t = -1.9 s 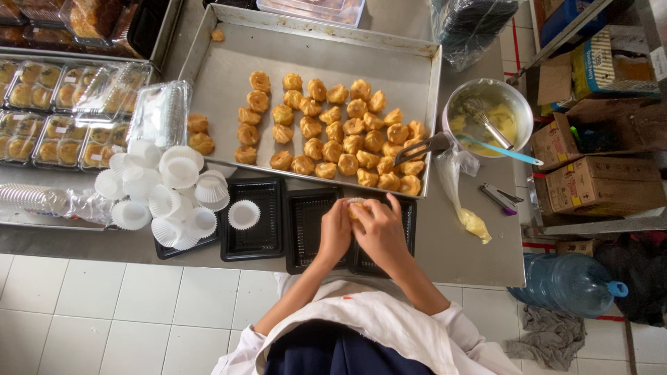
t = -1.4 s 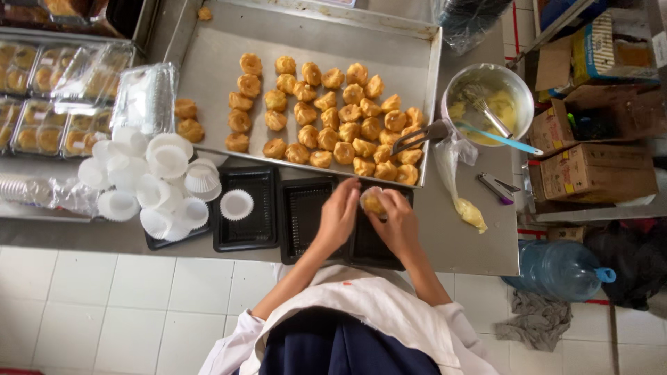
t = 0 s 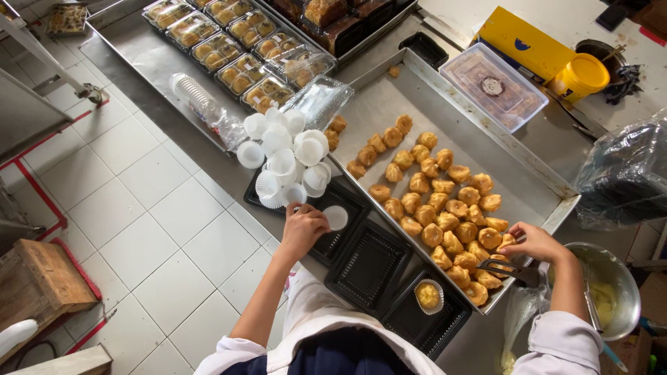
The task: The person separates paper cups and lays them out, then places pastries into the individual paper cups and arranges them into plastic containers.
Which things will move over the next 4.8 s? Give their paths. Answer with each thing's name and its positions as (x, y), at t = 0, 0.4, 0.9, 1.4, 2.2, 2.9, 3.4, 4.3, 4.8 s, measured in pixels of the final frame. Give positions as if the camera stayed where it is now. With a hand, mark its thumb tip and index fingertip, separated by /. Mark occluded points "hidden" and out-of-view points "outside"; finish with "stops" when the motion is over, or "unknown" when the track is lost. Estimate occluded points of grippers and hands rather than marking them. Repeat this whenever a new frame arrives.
golden choux pastry: (507, 243) (512, 238) (456, 268) (424, 252) (412, 248) (407, 253) (454, 297) (455, 316) (451, 322)
white paper cup: (335, 218) (326, 221) (356, 223) (404, 261) (408, 245) (406, 250) (452, 295) (453, 314) (449, 323)
left hand: (328, 229)/(325, 228) (325, 223)/(325, 220) (352, 233)/(354, 229) (377, 276)/(391, 269) (392, 245)/(401, 235) (392, 251)/(397, 239) (429, 298)/(436, 284) (423, 318)/(434, 310) (373, 249)/(369, 234)
right hand: (499, 251)/(506, 235) (502, 252)/(513, 232) (446, 287)/(457, 256) (415, 267)/(427, 238) (397, 255)/(415, 238) (395, 261)/(408, 242) (431, 306)/(455, 291) (434, 317)/(446, 314) (489, 269)/(497, 274)

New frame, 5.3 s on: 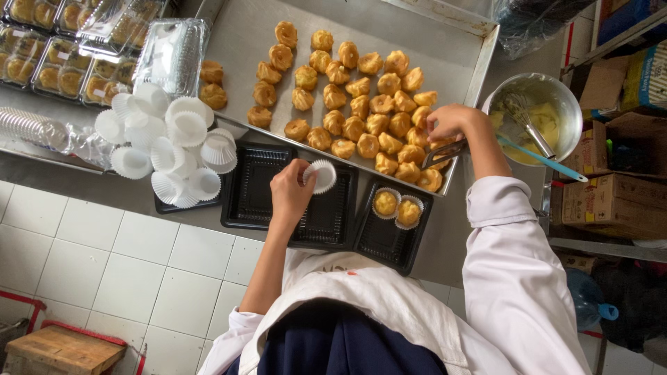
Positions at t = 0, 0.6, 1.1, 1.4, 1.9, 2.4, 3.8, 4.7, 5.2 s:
golden choux pastry: (438, 135) (398, 122) (387, 137) (376, 181) (373, 195) (370, 230) (344, 237) stops
golden choux pastry: (438, 159) (438, 159) (438, 159) (438, 159) (438, 159) (438, 159) (430, 160) (316, 190) (322, 198)
white paper cup: (320, 176) (355, 184) (358, 174) (366, 182) (374, 196) (371, 230) (343, 238) stops
white paper cup: hidden hidden hidden hidden hidden hidden (172, 162) (326, 188) (331, 189)
left hand: (313, 174)/(308, 170) (347, 182)/(351, 166) (349, 170)/(355, 164) (357, 176)/(362, 165) (363, 182)/(368, 181) (340, 191)/(342, 187) (174, 164)/(167, 163) (310, 195)/(317, 185) (312, 189)/(331, 178)
right hand: (430, 142)/(431, 131) (388, 127)/(395, 106) (373, 151)/(376, 128) (365, 196)/(377, 167) (360, 209)/(374, 183) (361, 241)/(378, 226) (428, 159)/(444, 161) (316, 204)/(325, 180) (307, 212)/(323, 185)

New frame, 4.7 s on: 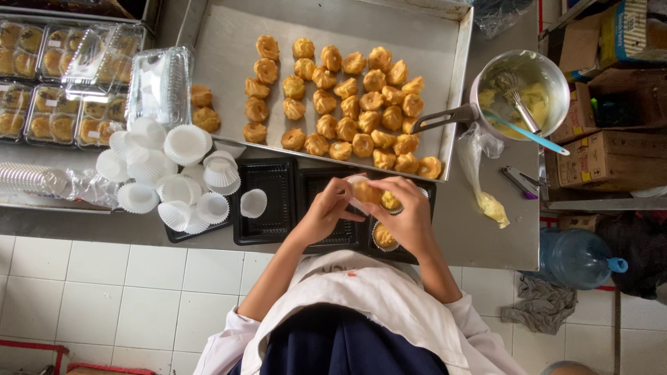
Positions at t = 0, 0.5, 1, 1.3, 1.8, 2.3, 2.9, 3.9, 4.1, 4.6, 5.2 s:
golden choux pastry: (367, 192) (366, 199) (387, 213) (422, 225) (423, 234) (410, 235) (405, 239) stops
golden choux pastry: (429, 167) (429, 167) (429, 167) (429, 167) (429, 167) (429, 167) (430, 161) (387, 193) (394, 196) (423, 207) (407, 215)
white paper cup: (356, 189) (363, 189) (386, 205) (418, 227) (420, 235) (408, 232) (406, 241) stops
white paper cup: (253, 203) (253, 203) (253, 203) (253, 203) (253, 203) (253, 203) (261, 208) (386, 189) (393, 194) (421, 207) (406, 216)
left hand: (351, 197)/(357, 186) (353, 191)/(368, 178) (375, 200)/(387, 196) (416, 212)/(422, 206) (410, 256)/(407, 238) (403, 256)/(406, 239) (258, 205)/(246, 201) (375, 188)/(372, 193) (378, 189)/(383, 186) (404, 209)/(400, 196) (307, 194)/(304, 185)
right hand: (365, 204)/(371, 181) (355, 214)/(370, 185) (378, 227)/(388, 202) (414, 238)/(426, 215) (421, 244)/(429, 227) (409, 246)/(413, 229) (425, 161)/(434, 152) (382, 207)/(392, 190) (398, 210)/(399, 196) (414, 221)/(422, 207) (406, 203)/(414, 189)

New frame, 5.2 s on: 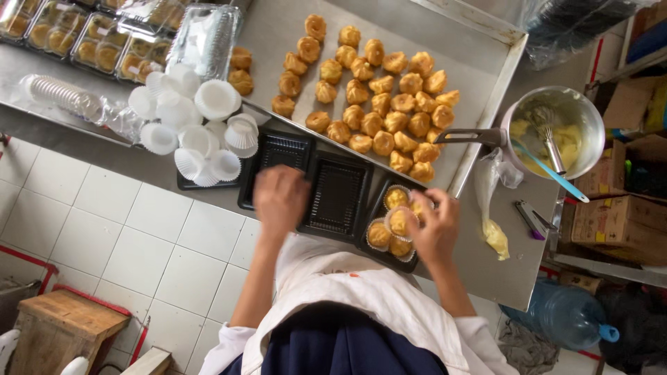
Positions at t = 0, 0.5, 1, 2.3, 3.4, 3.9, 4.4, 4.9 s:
golden choux pastry: (422, 171) (420, 166) (414, 180) (330, 175) (301, 170) stops
golden choux pastry: (425, 152) (425, 152) (425, 152) (425, 152) (410, 156) (390, 169) (345, 176) (334, 178)
white paper cup: hidden hidden (203, 104) (322, 170) (295, 167) stops
white paper cup: hidden hidden hidden (213, 148) (241, 146) (302, 173) (323, 174) (326, 175)
left hand: (302, 183)/(299, 174) (252, 168)/(241, 158) (237, 136)/(231, 114) (320, 176)/(331, 165) (257, 163)/(251, 160) (315, 193)/(310, 180) (335, 196)/(321, 170) (320, 181)/(330, 171)
right hand: (402, 209)/(414, 196) (413, 164)/(431, 160) (416, 181)/(419, 162) (329, 187)/(329, 173) (396, 157)/(418, 152) (390, 168)/(395, 162) (338, 177)/(353, 176) (325, 183)/(334, 171)

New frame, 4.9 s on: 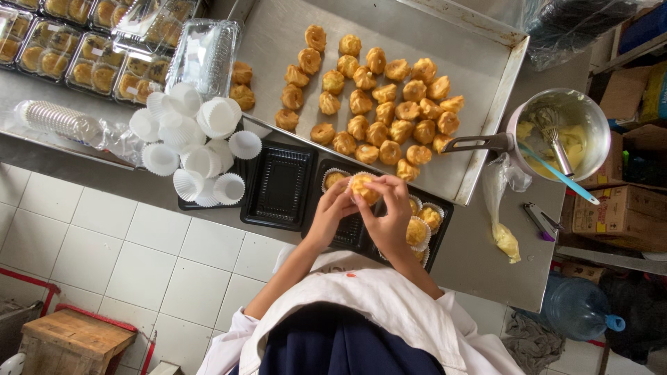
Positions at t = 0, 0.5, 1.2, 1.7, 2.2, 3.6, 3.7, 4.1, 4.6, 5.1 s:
golden choux pastry: (442, 144) (442, 144) (442, 144) (442, 144) (442, 144) (442, 144) (442, 144) (444, 143) (449, 165) (362, 178)
white paper cup: hidden hidden hidden hidden hidden hidden hidden hidden (212, 112) (352, 173)
white paper cup: hidden hidden hidden hidden hidden hidden hidden hidden (238, 100) (257, 105)
left hand: (347, 190)/(355, 179) (342, 188)/(351, 181) (350, 187)/(360, 172) (349, 189)/(361, 178) (344, 190)/(351, 175) (347, 196)/(352, 181) (347, 199)/(354, 178) (270, 173)/(260, 163) (239, 130)/(233, 127) (341, 177)/(338, 174)
right hand: (358, 194)/(369, 183) (359, 203)/(364, 189) (364, 196)/(372, 184) (358, 201)/(367, 188) (355, 202)/(354, 184) (353, 195)/(362, 181) (353, 195)/(360, 183) (440, 152)/(462, 147) (442, 169)/(460, 159) (360, 185)/(366, 162)

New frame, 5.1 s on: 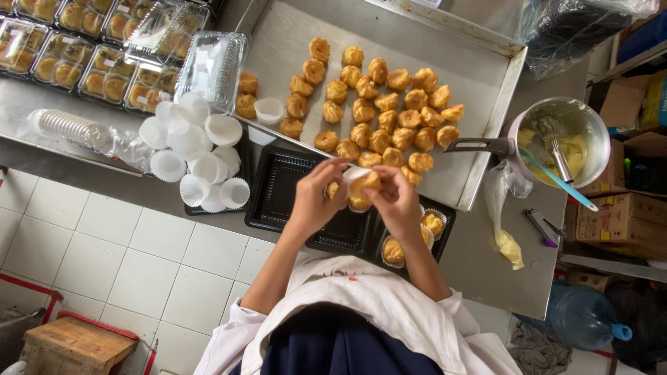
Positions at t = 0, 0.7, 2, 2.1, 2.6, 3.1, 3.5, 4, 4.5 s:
golden choux pastry: (366, 183) (338, 217) (331, 234) stops
golden choux pastry: (420, 161) (420, 161) (399, 175) (375, 180) (358, 191) (355, 200) (351, 239) (343, 249) (339, 250)
white paper cup: (355, 178) (339, 216) (332, 235) stops
white paper cup: hidden (219, 129) (290, 164) (311, 172) (353, 188) (354, 200) (353, 236) (343, 246) (339, 249)
left hand: (345, 182)/(342, 179) (326, 211)/(331, 207) (277, 159)/(276, 158) (303, 170)/(301, 164) (343, 183)/(337, 185) (342, 191)/(339, 194) (344, 232)/(346, 227) (330, 252)/(326, 243) (308, 210)/(299, 197)
right hand: (363, 191)/(369, 169) (334, 231)/(338, 205) (390, 176)/(408, 158) (369, 188)/(393, 162) (346, 203)/(356, 179) (345, 219)/(355, 192) (340, 252)/(352, 229) (339, 253)/(351, 240) (350, 241)/(359, 226)

